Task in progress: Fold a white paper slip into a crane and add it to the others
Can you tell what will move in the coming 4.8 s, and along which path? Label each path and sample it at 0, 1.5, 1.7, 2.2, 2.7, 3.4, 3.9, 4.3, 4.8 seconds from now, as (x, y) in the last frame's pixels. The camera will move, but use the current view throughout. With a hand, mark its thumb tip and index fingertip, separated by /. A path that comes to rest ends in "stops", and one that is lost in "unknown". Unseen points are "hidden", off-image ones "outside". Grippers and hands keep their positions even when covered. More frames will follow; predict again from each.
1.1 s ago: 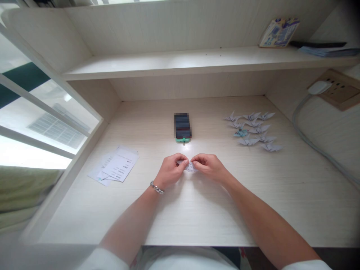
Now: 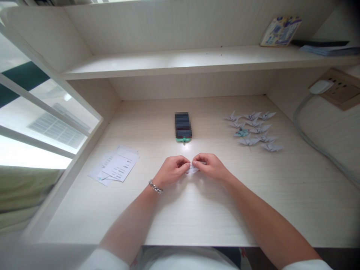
partly folded white paper slip: (192, 169) (191, 168) (191, 169) (192, 166) (191, 159) (189, 158) (190, 158) (190, 158) (190, 162)
left hand: (189, 166)/(192, 168) (190, 164)/(191, 167) (189, 164)/(191, 167) (191, 163)/(191, 166) (190, 160)/(190, 162) (190, 162)/(187, 156) (190, 160)/(190, 156) (190, 161)/(190, 157) (190, 163)/(190, 161)
right hand: (195, 164)/(193, 166) (194, 162)/(193, 166) (193, 164)/(191, 166) (193, 161)/(192, 161) (192, 160)/(192, 159) (193, 161)/(191, 155) (193, 159)/(192, 155) (193, 160)/(192, 158) (193, 163)/(191, 161)

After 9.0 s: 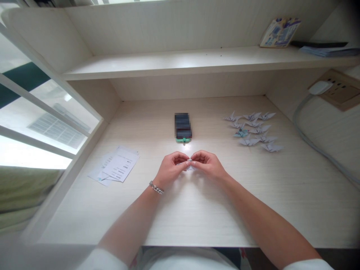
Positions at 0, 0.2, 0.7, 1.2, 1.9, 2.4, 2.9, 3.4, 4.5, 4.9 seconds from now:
left hand: (190, 163)/(189, 160) (189, 162)/(187, 158) (188, 161)/(186, 158) (187, 162)/(187, 159) (190, 165)/(191, 163) (188, 163)/(187, 160) (190, 166)/(191, 169) (188, 169)/(193, 171) (188, 165)/(191, 166) (189, 160)/(189, 164)
right hand: (193, 163)/(192, 159) (194, 160)/(192, 155) (194, 159)/(193, 155) (193, 160)/(191, 155) (194, 165)/(191, 160) (196, 163)/(191, 157) (193, 165)/(191, 167) (194, 166)/(193, 170) (195, 162)/(193, 166) (192, 166)/(191, 158)

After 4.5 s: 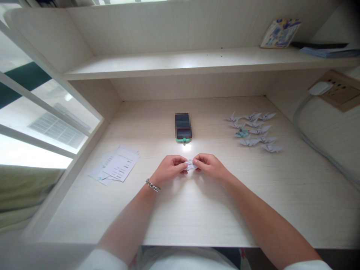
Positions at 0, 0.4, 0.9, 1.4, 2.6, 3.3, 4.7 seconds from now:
partly folded white paper slip: (190, 165) (192, 161) (192, 161) (186, 152) (190, 160) stops
left hand: (189, 165)/(191, 166) (189, 160)/(189, 164) (190, 161)/(190, 165) (184, 155)/(185, 153) (190, 162)/(190, 161) (189, 164)/(190, 162) (190, 162)/(188, 158)
right hand: (195, 162)/(193, 166) (192, 166)/(192, 158) (193, 165)/(192, 161) (194, 159)/(190, 155) (192, 162)/(190, 161) stops

